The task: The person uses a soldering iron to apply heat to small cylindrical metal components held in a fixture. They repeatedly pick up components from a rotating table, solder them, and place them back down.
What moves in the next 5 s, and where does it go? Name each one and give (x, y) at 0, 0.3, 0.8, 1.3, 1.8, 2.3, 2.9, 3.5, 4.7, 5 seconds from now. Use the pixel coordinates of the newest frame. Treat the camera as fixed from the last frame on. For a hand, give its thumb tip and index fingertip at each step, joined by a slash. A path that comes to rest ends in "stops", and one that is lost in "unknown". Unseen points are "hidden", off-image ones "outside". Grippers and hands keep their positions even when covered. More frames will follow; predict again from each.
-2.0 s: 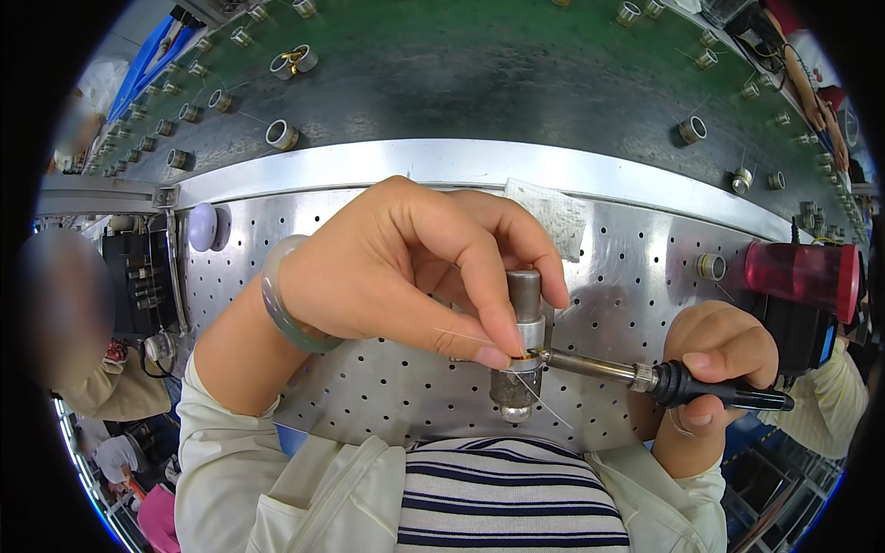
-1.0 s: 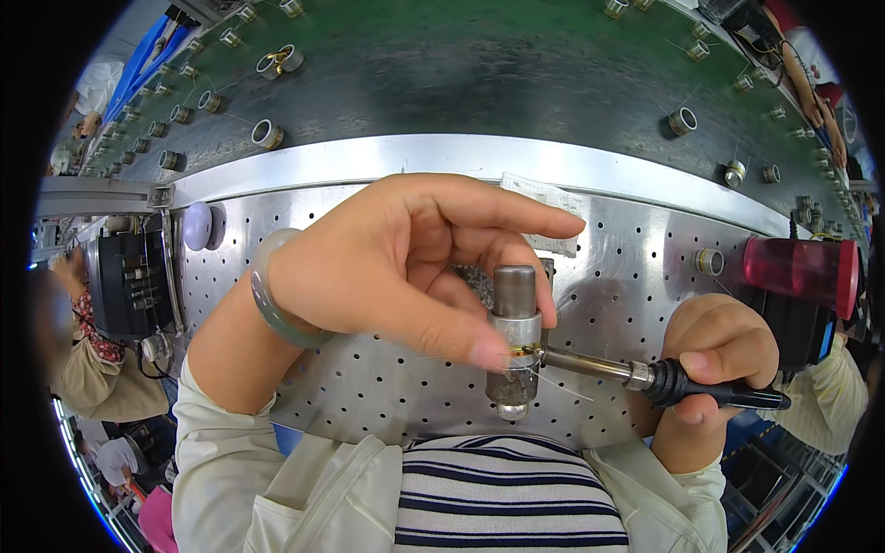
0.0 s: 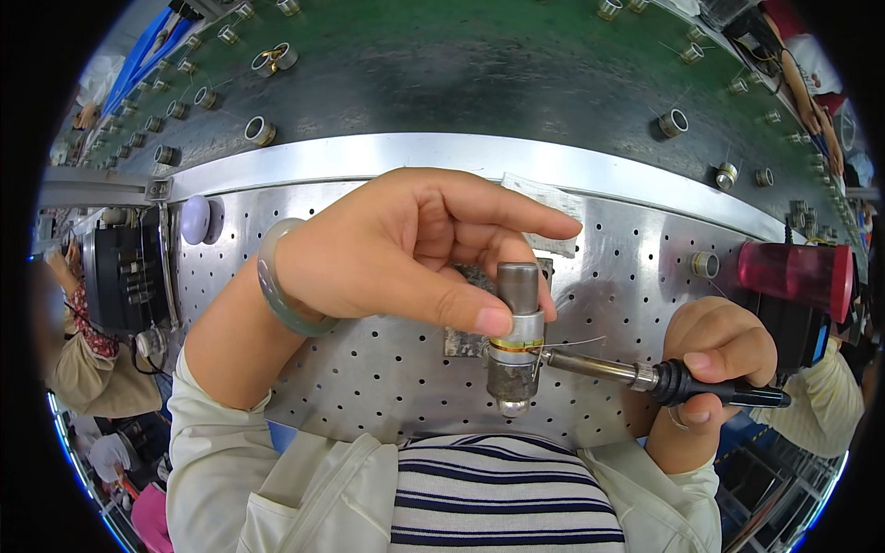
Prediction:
soldering iron with black handle: (668, 382) (667, 378) (669, 378) (673, 375) (723, 361) (743, 367) (750, 371) (796, 380) (720, 344) (701, 374)
small metal cylinder coil: (519, 333) (521, 332) (525, 334) (530, 333) (539, 269) (380, 23) (347, 33) stops
small metal cylinder coil: (672, 123) (672, 123) (672, 123) (672, 123) (672, 123) (672, 123) (666, 119) hidden (554, 110) (554, 110)
small metal cylinder coil: (726, 176) (726, 176) (726, 176) (726, 176) (726, 176) (726, 176) (726, 176) (745, 169) (574, 334) (573, 337)
left hand: (495, 335)/(559, 225) (499, 336)/(564, 222) (499, 345)/(565, 226) (518, 348)/(564, 220) (522, 265)/(565, 161) (396, 34)/outside (633, 138)/(626, 108) (711, 184)/(715, 149) (550, 330)/(581, 241) (550, 342)/(590, 251)
right hand: (666, 428)/(694, 365) (665, 427)/(693, 365) (667, 427)/(694, 363) (676, 423)/(699, 356) (759, 385)/(748, 332) (768, 378)/(760, 345) (756, 379)/(768, 353) (794, 393)/(812, 361) (752, 353)/(742, 320) (716, 395)/(727, 349)

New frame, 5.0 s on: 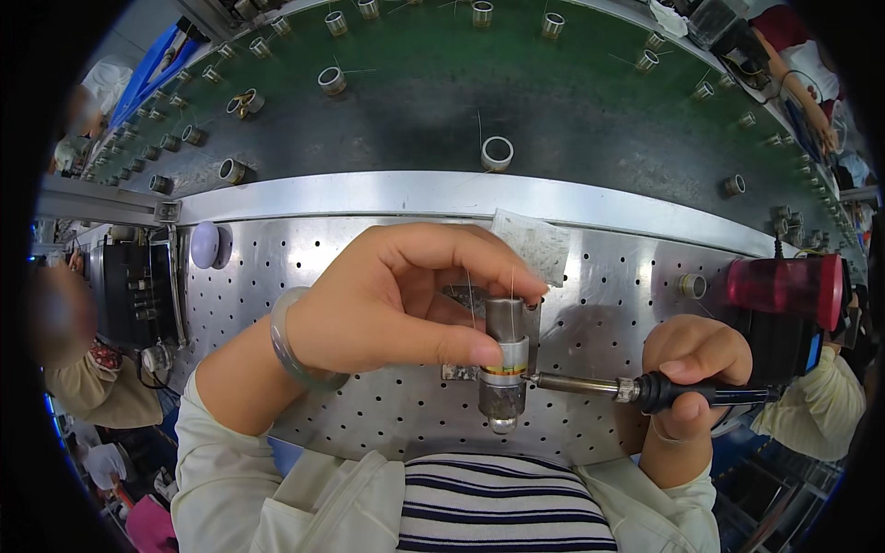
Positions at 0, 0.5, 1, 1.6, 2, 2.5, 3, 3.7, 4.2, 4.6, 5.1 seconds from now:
soldering iron with black handle: (650, 391) (649, 392) (648, 391) (649, 397) (672, 382) (658, 380) (662, 387) (658, 390) (658, 390) (659, 394) (662, 387)
small metal cylinder coil: (507, 358) (515, 361) (516, 359) (516, 358) (515, 357) (520, 360) (521, 361) (526, 357) (529, 355) stops
left hand: (494, 362)/(532, 281) (491, 391)/(498, 360) (487, 390)/(503, 361) (509, 368)/(558, 267) (499, 366)/(552, 242) (503, 376)/(541, 253) (507, 356)/(543, 256) (508, 370)/(550, 257) (508, 367)/(552, 256) (525, 368)/(550, 259) (536, 364)/(554, 261)
right hand: (665, 412)/(678, 367) (654, 417)/(675, 370) (647, 417)/(671, 371) (644, 430)/(672, 380) (692, 412)/(699, 363) (661, 411)/(682, 361) (663, 421)/(684, 367) (660, 424)/(682, 371) (656, 428)/(681, 378) (658, 424)/(681, 378) (667, 415)/(685, 367)

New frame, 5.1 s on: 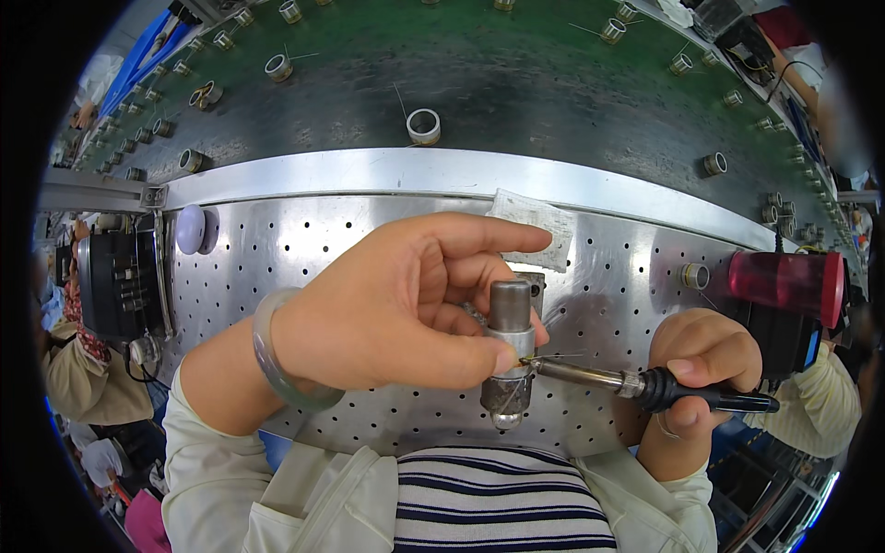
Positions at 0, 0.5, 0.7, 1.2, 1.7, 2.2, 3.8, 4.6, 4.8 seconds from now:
soldering iron with black handle: (655, 388) (703, 350) (698, 342) (696, 335) (696, 294) (682, 279) hidden hidden (686, 274)
small metal cylinder coil: (514, 347) (518, 251) (410, 63) (334, 37) stops
left hand: (514, 363)/(539, 246) (500, 262)/(537, 164) (430, 96)/(440, 45) (380, 82)/(358, 42) (393, 130)/(387, 149) (365, 128)/(334, 168) (195, 145)/(196, 148) (193, 131)/(172, 133) (292, 157)/(264, 147)
right hand: (660, 420)/(682, 368) (737, 358)/(722, 330) (734, 349)/(719, 322) (733, 340)/(717, 317) (726, 288)/(716, 294) (712, 270)/(705, 283) unknown

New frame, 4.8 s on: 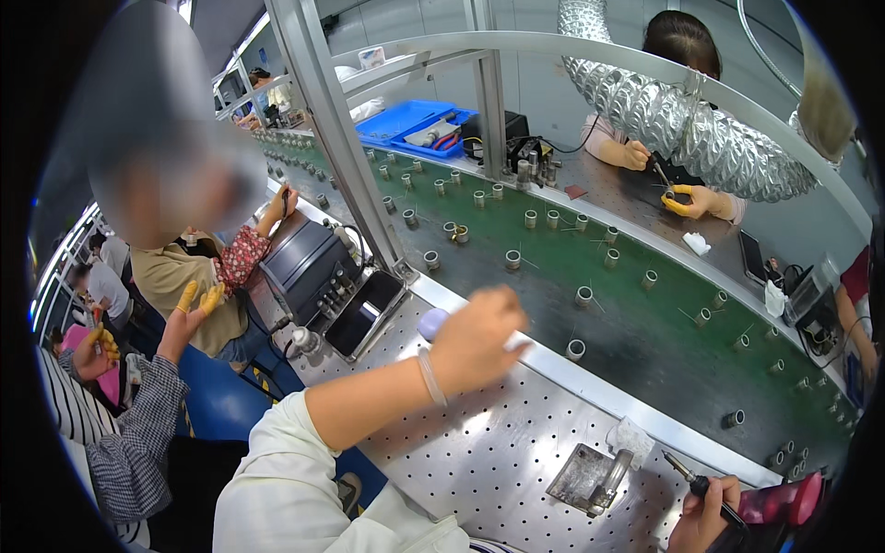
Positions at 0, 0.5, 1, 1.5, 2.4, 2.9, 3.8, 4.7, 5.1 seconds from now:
soldering iron with black handle: (700, 485) (701, 486) (692, 490) (692, 491) (686, 484) (717, 506) (743, 542) (741, 520) (689, 501)
small metal cylinder coil: hidden hidden (770, 456) (770, 456) (770, 456) (770, 456) (770, 456) (698, 419) (636, 451)
left hand: (530, 343)/(521, 327) (636, 418)/(604, 420) (622, 429)/(588, 431) (563, 360)/(563, 349) (586, 383)/(585, 381) (691, 415)/(726, 388) (751, 446)/(766, 443) (677, 413)/(684, 400) (619, 444)/(640, 431)
right hand: (720, 487)/(712, 498) (720, 482)/(712, 490) (710, 487)/(705, 490) (711, 486)/(706, 490) (695, 486)/(697, 486) (710, 513)/(727, 505) (731, 552)/(757, 537) (746, 530)/(751, 520) (703, 504)/(705, 499)

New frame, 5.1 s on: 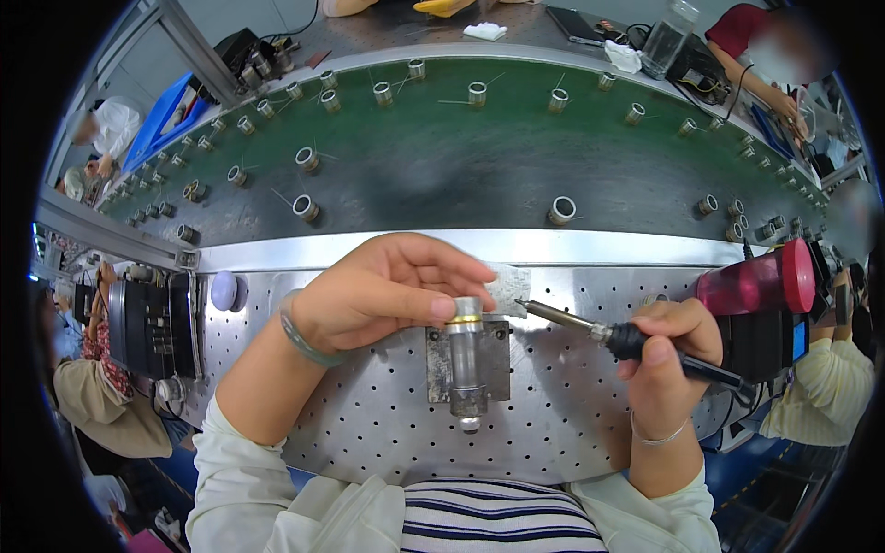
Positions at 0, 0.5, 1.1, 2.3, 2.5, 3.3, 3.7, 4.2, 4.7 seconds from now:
soldering iron with black handle: (624, 340) (613, 371) (604, 376) (610, 387) (613, 388) (610, 386) (610, 388) (616, 384) (613, 391)
small metal cylinder coil: (466, 314) (464, 350) (470, 365) (481, 358) stops
left hand: (447, 310)/(484, 270) (456, 369)/(491, 273) (467, 370)/(505, 286) (466, 385)/(472, 361) (466, 388)/(470, 366) (471, 370)/(516, 312) (480, 373)/(523, 296) (480, 374)/(525, 289) (482, 371)/(524, 285)
right hand: (650, 340)/(650, 326) (641, 377)/(637, 347) (621, 393)/(631, 358) (617, 410)/(629, 368) (617, 413)/(630, 367) (614, 410)/(626, 366) (611, 416)/(625, 371) (623, 410)/(635, 365) (615, 424)/(633, 377)

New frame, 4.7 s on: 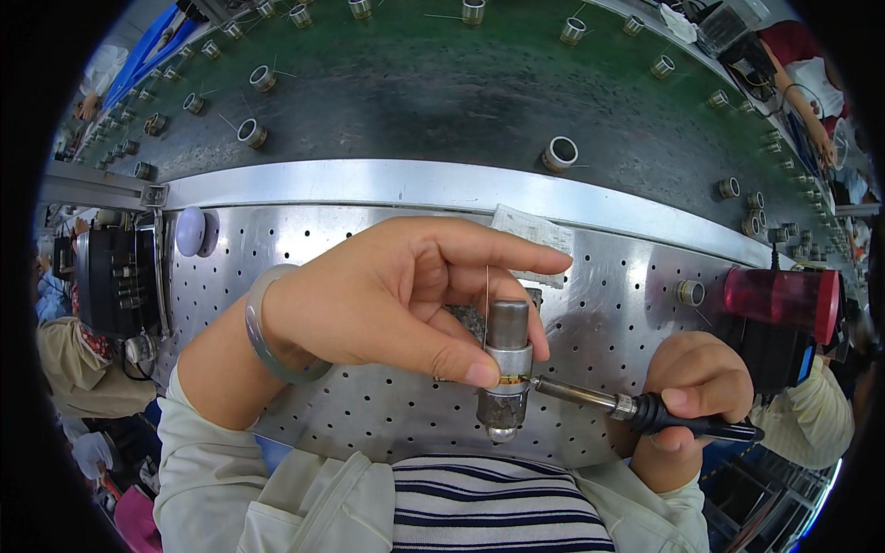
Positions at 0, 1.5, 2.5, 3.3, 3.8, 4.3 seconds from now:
soldering iron with black handle: (647, 412) (647, 402) (645, 384) (638, 393) (640, 391) (667, 378)
small metal cylinder coil: (509, 366) (513, 358) (507, 341) (487, 339) (473, 334) (476, 332)
left hand: (498, 378)/(558, 258) (498, 376)/(552, 259) (482, 371)/(509, 323) (480, 372)/(511, 323) (481, 369)/(517, 308) (480, 364)/(528, 290)
right hand: (642, 451)/(672, 399) (649, 432)/(673, 383) (649, 419)/(668, 365) (637, 423)/(661, 370) (639, 424)/(663, 368) (688, 399)/(687, 355)

